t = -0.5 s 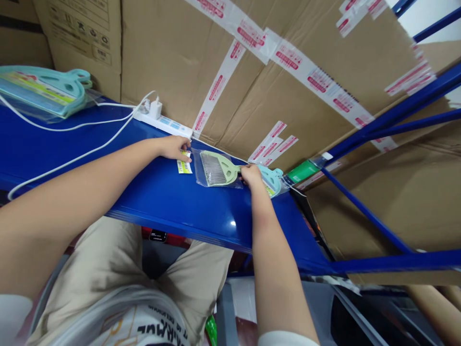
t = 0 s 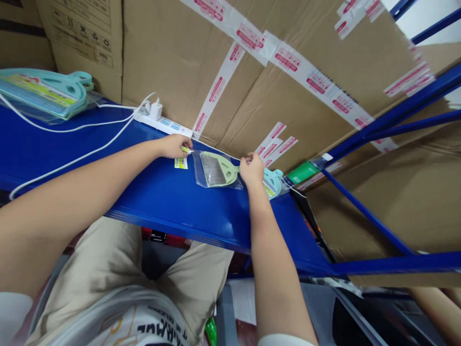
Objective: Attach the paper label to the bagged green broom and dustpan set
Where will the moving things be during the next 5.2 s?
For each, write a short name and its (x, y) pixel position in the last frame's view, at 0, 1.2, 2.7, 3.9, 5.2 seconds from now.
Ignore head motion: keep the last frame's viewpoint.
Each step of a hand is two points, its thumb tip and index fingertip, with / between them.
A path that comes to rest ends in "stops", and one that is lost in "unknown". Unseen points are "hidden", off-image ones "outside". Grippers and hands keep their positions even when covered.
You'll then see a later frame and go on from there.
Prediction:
yellow paper label: (182, 159) (209, 167) (214, 164) (217, 165) (226, 156)
left hand: (186, 157)/(191, 150) (212, 166)/(234, 145) (213, 164)/(213, 154) (217, 147)/(212, 150) unknown
right hand: (242, 159)/(243, 155) (211, 152)/(216, 153) (211, 155)/(214, 138) (213, 155)/(218, 144) (231, 146)/(229, 150)

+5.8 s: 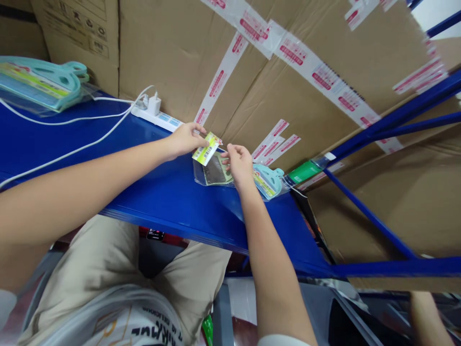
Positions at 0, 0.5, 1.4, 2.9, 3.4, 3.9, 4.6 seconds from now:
yellow paper label: (207, 149) (200, 143) (196, 168) (207, 168) stops
left hand: (209, 147)/(208, 135) (203, 140)/(202, 128) (197, 168)/(205, 162) (207, 168)/(208, 155) (205, 164)/(205, 151) (203, 164)/(204, 147) (203, 172)/(209, 151)
right hand: (221, 145)/(222, 150) (206, 168)/(204, 161) (212, 164)/(211, 158) (206, 162)/(207, 157) (234, 158)/(233, 158) (230, 163)/(229, 167) (229, 163)/(230, 167)

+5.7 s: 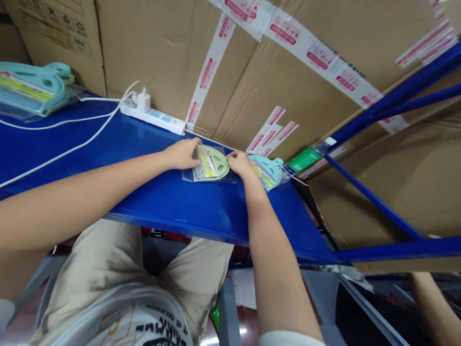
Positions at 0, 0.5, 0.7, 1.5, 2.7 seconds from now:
left hand: (199, 163)/(201, 146) (198, 163)/(201, 148) (199, 164)/(202, 148) (201, 174)/(204, 150) (188, 150)/(186, 141)
right hand: (227, 157)/(223, 159) (227, 157)/(223, 159) (227, 157)/(223, 159) (226, 157)/(223, 160) (237, 162)/(238, 155)

